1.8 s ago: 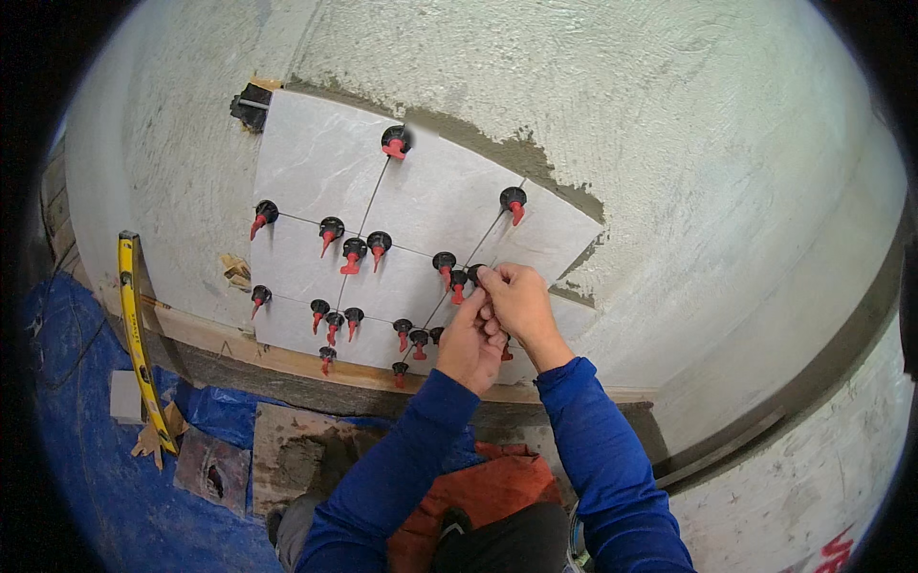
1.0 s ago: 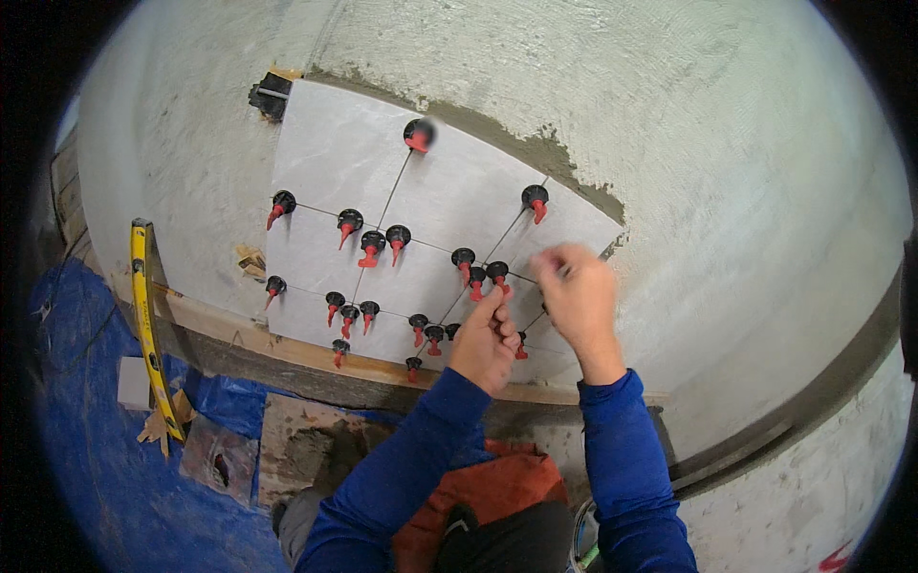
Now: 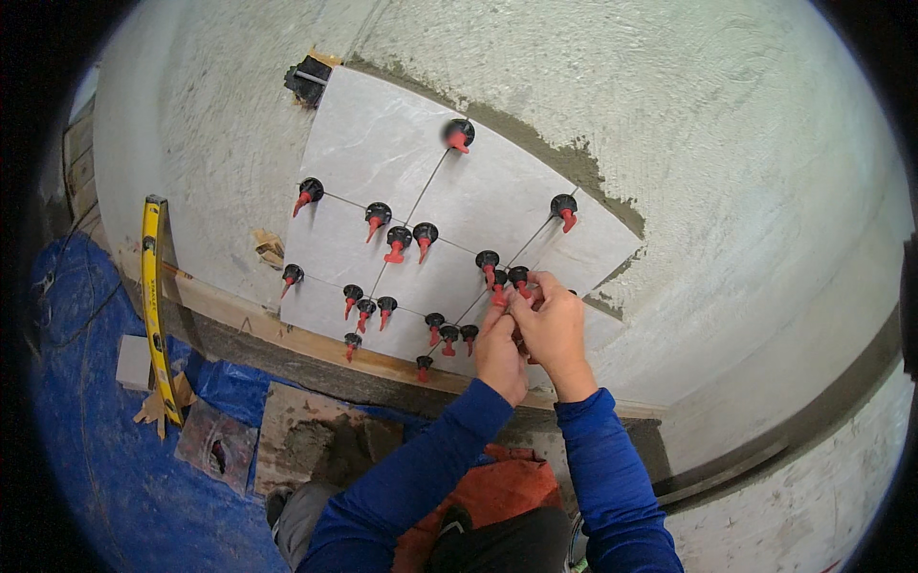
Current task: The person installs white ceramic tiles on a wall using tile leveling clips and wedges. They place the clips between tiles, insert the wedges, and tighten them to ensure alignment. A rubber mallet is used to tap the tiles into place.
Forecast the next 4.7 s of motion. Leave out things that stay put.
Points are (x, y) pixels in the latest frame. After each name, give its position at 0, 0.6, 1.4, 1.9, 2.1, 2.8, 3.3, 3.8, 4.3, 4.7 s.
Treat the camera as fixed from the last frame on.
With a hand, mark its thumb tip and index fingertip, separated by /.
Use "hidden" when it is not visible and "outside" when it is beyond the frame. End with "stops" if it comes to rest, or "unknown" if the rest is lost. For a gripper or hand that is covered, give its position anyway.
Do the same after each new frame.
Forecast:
black and red tile leveling clip: (521, 281) (508, 279) (499, 273) (522, 280) stops
left hand: (515, 310)/(518, 288) (500, 283)/(511, 271) (485, 271)/(485, 265) (513, 208)/(516, 196) (527, 207)/(554, 187) (531, 191)/(570, 178) (532, 190)/(562, 186) (533, 194)/(567, 185) (518, 200)/(560, 180) (495, 177)/(546, 162)
right hand: (514, 294)/(527, 282) (498, 291)/(505, 303) (488, 283)/(488, 297) (530, 247)/(557, 244) (541, 217)/(568, 215) (541, 215)/(545, 230) (559, 238)/(606, 213) (564, 246)/(603, 212) (615, 270)/(630, 258) (652, 444)/(651, 448)

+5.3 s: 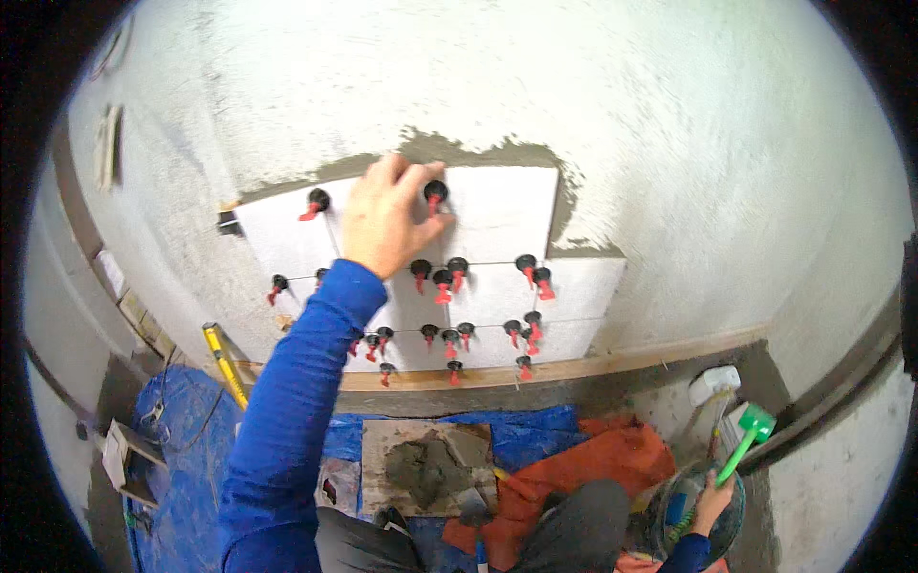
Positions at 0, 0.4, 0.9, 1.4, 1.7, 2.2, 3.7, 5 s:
green rubber mallet: (740, 450) (611, 203) (464, 141) (460, 149) (470, 165) (544, 201) (554, 187) (699, 458)
left hand: (436, 217)/(435, 169) (455, 208)/(425, 161) (456, 203)/(419, 162) (456, 203)/(422, 166) (456, 204)/(434, 163) (454, 203)/(432, 158) (452, 204)/(441, 163) (415, 188)/(407, 152)
right hand: (711, 468)/(723, 465) (674, 307)/(679, 242) (607, 210)/(573, 148) (600, 213)/(569, 154) (605, 220)/(574, 158) (631, 273)/(608, 226) (617, 286)/(615, 227) (679, 480)/(694, 467)

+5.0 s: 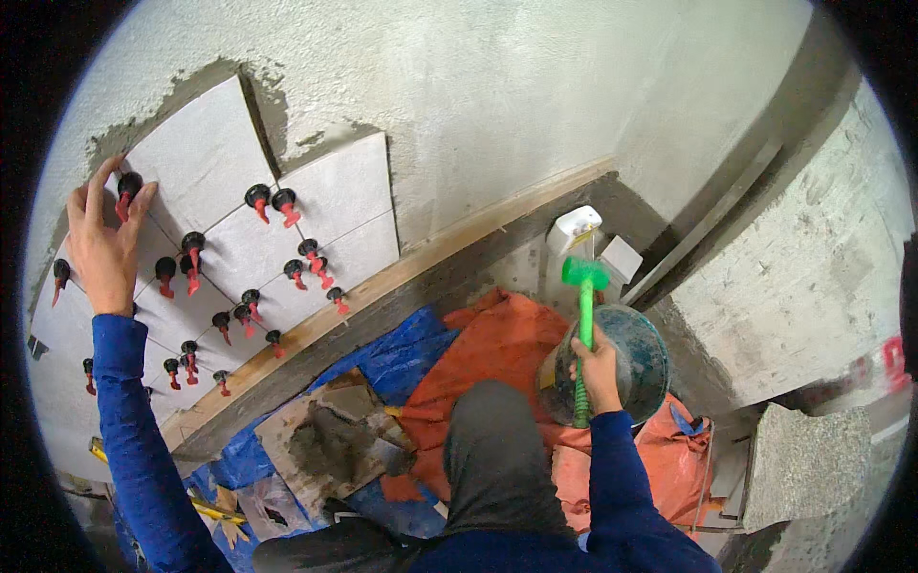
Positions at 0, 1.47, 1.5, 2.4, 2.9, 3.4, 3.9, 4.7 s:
green rubber mallet: (587, 312) (617, 329) stops
left hand: (137, 188)/(116, 158) (166, 188)/(135, 157) (165, 188)/(134, 155) (168, 207)/(134, 157) (158, 204)/(132, 158) (156, 202)/(133, 159) (150, 190)/(135, 156) (142, 197)/(136, 155)
right hand: (574, 342)/(585, 322) (248, 232)/(242, 195) (208, 224)/(197, 185) (163, 180)/(144, 160) (174, 187)/(146, 169) (175, 193)/(149, 171) (170, 191)/(149, 170) (164, 197)/(146, 174)

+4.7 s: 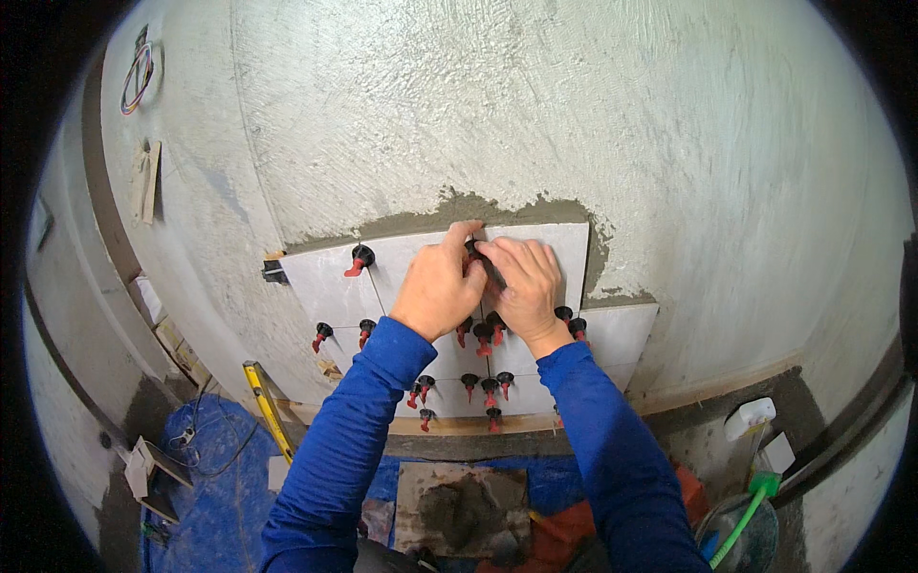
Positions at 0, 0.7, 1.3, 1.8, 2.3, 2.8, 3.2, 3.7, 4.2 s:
left hand: (474, 261)/(476, 225) (472, 257)/(474, 224) (477, 259)/(474, 228) (475, 259)/(473, 230) (475, 256)/(473, 229) (471, 256)/(474, 225) (469, 256)/(472, 226) (479, 265)/(459, 248) (485, 264)/(475, 272)
right hand: (487, 270)/(483, 246) (482, 266)/(489, 266) (495, 262)/(474, 246) (489, 260)/(478, 251) (489, 259)/(485, 253) (486, 264)/(492, 265) (484, 267)/(491, 271) (495, 265)/(474, 245) (490, 262)/(476, 257)

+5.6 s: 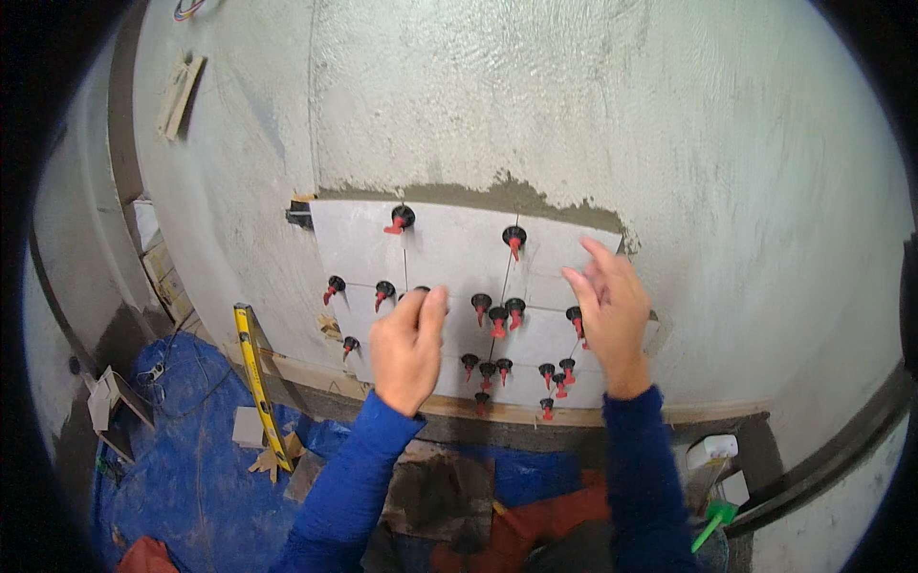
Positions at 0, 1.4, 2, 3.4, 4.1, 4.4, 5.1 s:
small dark tile spacer wedge: hidden hidden (620, 302) (660, 544) (627, 472) hidden hidden
left hand: (443, 295)/(440, 324) (461, 387)/(458, 406) (444, 388)/(444, 408) (486, 380)/(471, 391) (479, 396)/(473, 411) (483, 361)/(478, 344) (512, 303)/(480, 301)
right hand: (567, 278)/(575, 253) (511, 337)/(523, 335) (617, 307)/(622, 297) (655, 550)/(662, 544) (625, 481)/(631, 471) (541, 373)/(550, 371) (497, 327)/(505, 327)

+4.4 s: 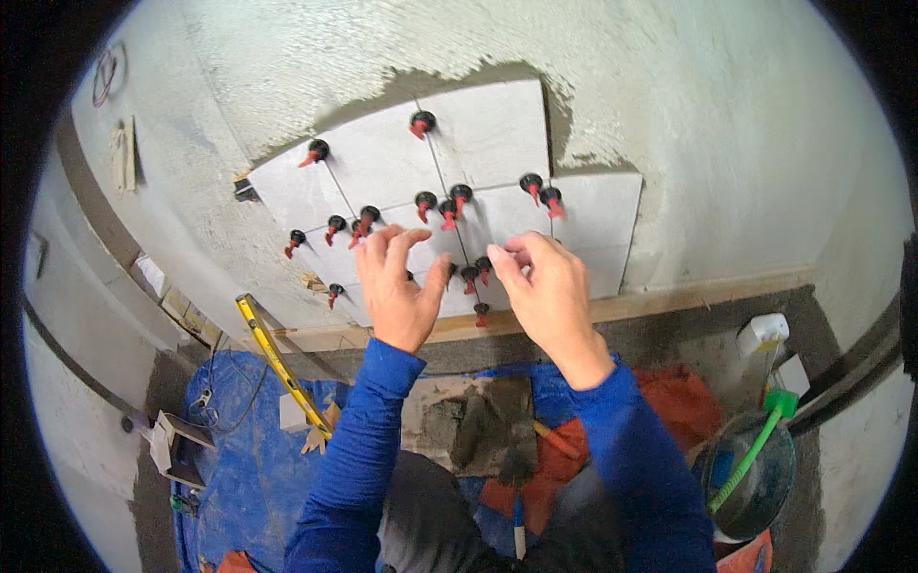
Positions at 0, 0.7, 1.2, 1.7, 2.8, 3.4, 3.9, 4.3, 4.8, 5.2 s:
black and red tile leveling clip: (460, 198) (458, 200) (450, 201) (446, 201) (472, 201) (480, 200) stops
left hand: (441, 260)/(426, 243) (465, 196)/(435, 206) (450, 202)/(422, 213) (445, 207)/(419, 210) (466, 214)/(491, 213) (483, 207)/(491, 210) (482, 207)/(488, 218) (484, 208)/(489, 209) stops
right hand: (500, 254)/(515, 251) (455, 225)/(465, 223) (436, 223)/(449, 224) (428, 223)/(442, 231) (483, 187)/(505, 202) (482, 194)/(497, 212) stops

